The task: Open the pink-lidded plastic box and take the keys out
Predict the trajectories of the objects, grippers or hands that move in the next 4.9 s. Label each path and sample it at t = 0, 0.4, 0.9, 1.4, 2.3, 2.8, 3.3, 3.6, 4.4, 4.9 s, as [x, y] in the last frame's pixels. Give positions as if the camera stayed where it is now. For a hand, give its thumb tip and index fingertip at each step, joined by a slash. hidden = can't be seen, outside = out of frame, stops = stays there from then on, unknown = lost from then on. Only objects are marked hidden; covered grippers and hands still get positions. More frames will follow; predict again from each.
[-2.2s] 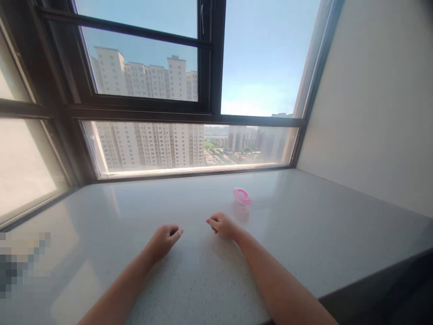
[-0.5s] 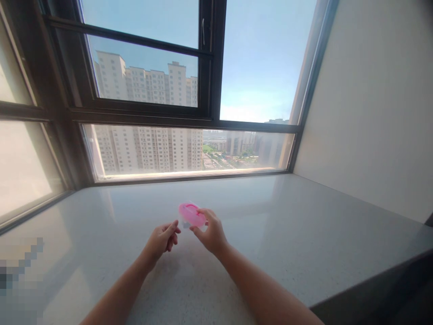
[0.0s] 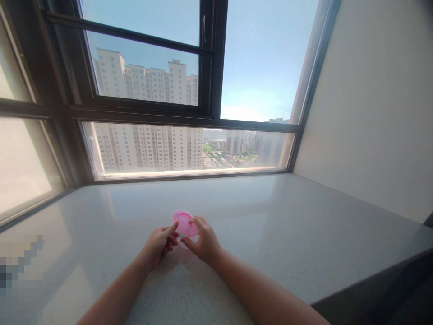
clear plastic box with pink handle: [183, 229] [183, 229] [182, 230] [193, 236] [189, 239] [189, 238] [193, 236] [196, 241] stops
pink oval inner lid: [185, 224] [185, 224] [184, 224] [193, 229] [190, 231] [190, 230] [193, 228] stops
left hand: [179, 222]/[178, 235] [179, 222]/[175, 233] [178, 222]/[171, 233] [181, 232]/[173, 229] [186, 238]/[187, 218] [186, 237]/[187, 218] [186, 239]/[179, 210] [189, 242]/[179, 209] [189, 242]/[187, 219] [188, 242]/[188, 220]
right hand: [184, 241]/[187, 225] [182, 240]/[187, 226] [182, 240]/[187, 226] [201, 243]/[200, 225] [190, 249]/[186, 225] [193, 243]/[188, 221] [202, 228]/[200, 219] [211, 208]/[208, 203] [210, 215]/[212, 217] [209, 222]/[208, 225]

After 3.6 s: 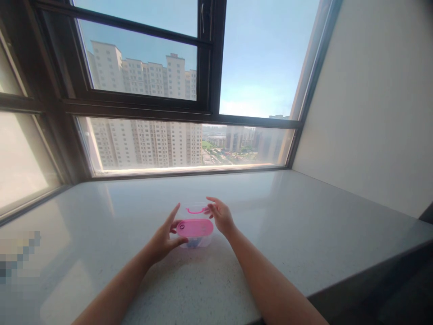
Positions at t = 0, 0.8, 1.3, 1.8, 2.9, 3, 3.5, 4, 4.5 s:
clear plastic box with pink handle: [194, 237] [193, 236] [193, 236] [193, 237] [191, 237] [190, 235] [166, 215] [178, 213] [190, 219]
pink oval inner lid: [194, 227] [193, 226] [193, 226] [195, 223] [196, 222] [195, 216] [208, 217] [177, 235] [177, 235]
bunch of keys: [194, 242] [193, 239] [192, 240] [193, 241] [193, 239] [191, 236] [171, 216] [180, 214] [191, 221]
left hand: [187, 238]/[177, 205] [187, 238]/[185, 215] [186, 238]/[186, 216] [186, 238]/[185, 219] [186, 236]/[186, 218] [185, 235]/[185, 216] [167, 216]/[158, 203] [175, 222]/[168, 203] [181, 225]/[177, 206]
right hand: [209, 204]/[206, 199] [208, 211]/[211, 213] [207, 218]/[206, 221] [208, 210]/[207, 211] [211, 214]/[207, 213] [212, 210]/[210, 208] [215, 213]/[215, 210] [196, 214]/[192, 215] [206, 206]/[191, 213]

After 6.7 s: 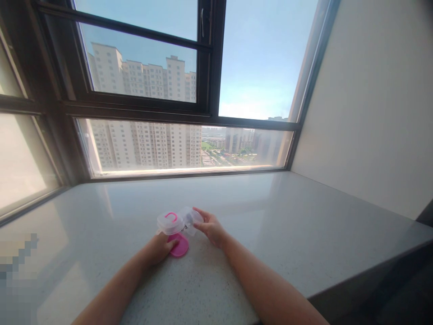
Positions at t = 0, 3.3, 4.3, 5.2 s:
clear plastic box with pink handle: [185, 220] [182, 220] [191, 216] [186, 211]
bunch of keys: [189, 221] [186, 232] stops
left hand: [177, 240]/[181, 226] [180, 234]/[181, 226] [178, 223]/[179, 212] [174, 219]/[170, 209]
right hand: [194, 225]/[193, 208] [195, 219]/[191, 207] [205, 207]/[199, 209] [194, 225]/[200, 200]

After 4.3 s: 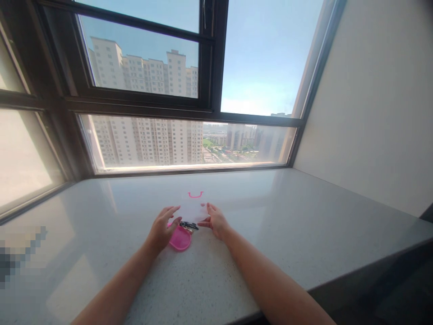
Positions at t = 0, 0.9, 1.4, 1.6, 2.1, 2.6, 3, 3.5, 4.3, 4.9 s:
clear plastic box with pink handle: [193, 211] [188, 206] [198, 201] [192, 200] [172, 198] stops
pink oval inner lid: [179, 238] [179, 238] [179, 238] [179, 238] [179, 238] [179, 238] [179, 238] [170, 241] [182, 216] [166, 246]
bunch of keys: [189, 226] [189, 226] [189, 226] [189, 226] [180, 226] [173, 224] [166, 221] [170, 218] stops
left hand: [180, 218]/[181, 207] [177, 213]/[173, 204] [183, 223]/[184, 209] [189, 232]/[192, 220] [180, 231]/[184, 224] [174, 225]/[176, 224] [164, 217]/[164, 212] [165, 231]/[166, 234] [163, 219]/[162, 215] [166, 221]/[165, 207]
right hand: [207, 203]/[201, 205] [196, 220]/[202, 195] [204, 207]/[207, 194] [199, 205]/[198, 194] [183, 203]/[183, 187] [190, 229]/[191, 217] [187, 230]/[183, 227] [179, 257]/[176, 239] [194, 213]/[194, 216] [182, 244]/[181, 243]

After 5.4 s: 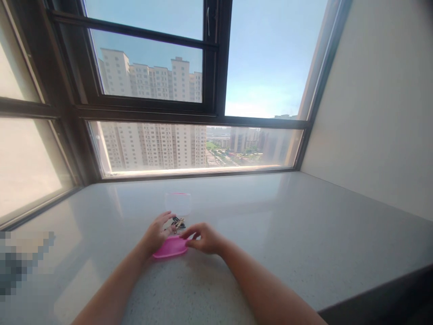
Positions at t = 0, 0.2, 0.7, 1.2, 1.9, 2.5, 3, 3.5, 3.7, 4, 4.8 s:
pink oval inner lid: [170, 247] [172, 246] [172, 246] [162, 248] stops
left hand: [175, 225]/[176, 216] [176, 229]/[177, 229] [171, 245]/[172, 246] [159, 246]/[163, 237] [162, 236]/[167, 232] [168, 230]/[167, 229] [164, 229]/[164, 232] [183, 234]/[185, 222] [178, 232]/[178, 220] [176, 234]/[178, 223] [164, 224]/[166, 224]
right hand: [186, 245]/[180, 238] [193, 233]/[191, 226] [204, 223]/[202, 225] [206, 223]/[205, 227] [206, 225]/[205, 228] [205, 226]/[204, 230] stops

